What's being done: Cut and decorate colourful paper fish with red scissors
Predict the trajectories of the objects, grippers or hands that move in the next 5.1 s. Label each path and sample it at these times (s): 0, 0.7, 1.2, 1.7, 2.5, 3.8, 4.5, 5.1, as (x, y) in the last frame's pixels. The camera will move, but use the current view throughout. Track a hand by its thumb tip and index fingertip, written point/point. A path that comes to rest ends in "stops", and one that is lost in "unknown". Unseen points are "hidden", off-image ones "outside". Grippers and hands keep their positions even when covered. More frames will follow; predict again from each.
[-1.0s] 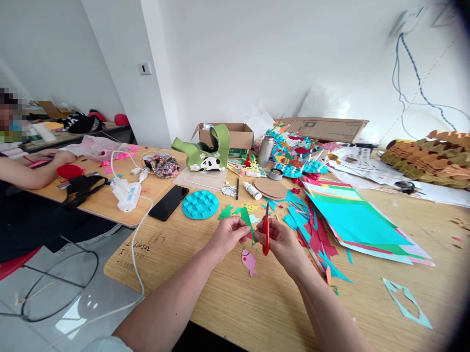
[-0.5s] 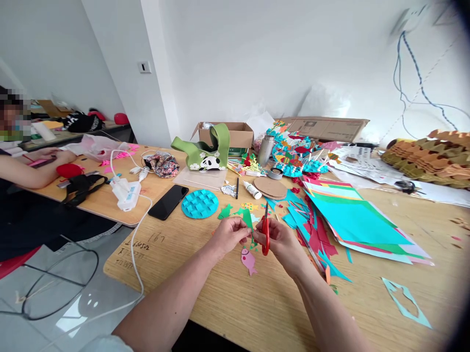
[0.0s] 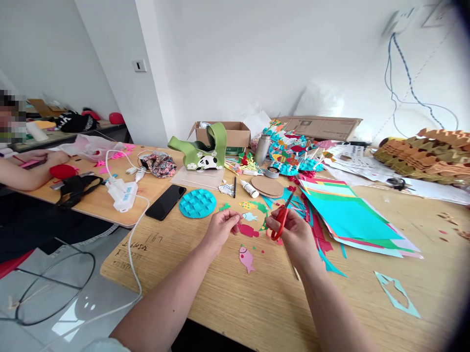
red scissors: (281, 220) (282, 220) (288, 220) (277, 220) (264, 227) (273, 223) (270, 224) (279, 223)
green paper piece: (264, 213) (264, 211) (270, 205) (260, 211) (250, 212) (261, 212) (258, 213) (269, 209)
left hand: (243, 217)/(242, 219) (244, 221)/(243, 227) (240, 218)/(238, 226) (256, 228)/(254, 223) (255, 227)/(250, 229) (252, 231)/(249, 231) (253, 230)/(249, 232) (244, 216)/(241, 221)
right hand: (265, 219)/(273, 215) (266, 217)/(275, 215) (272, 214)/(282, 214) (261, 218)/(270, 218) (256, 223)/(259, 224) (258, 221)/(266, 218) (256, 222)/(265, 222) (266, 217)/(275, 218)

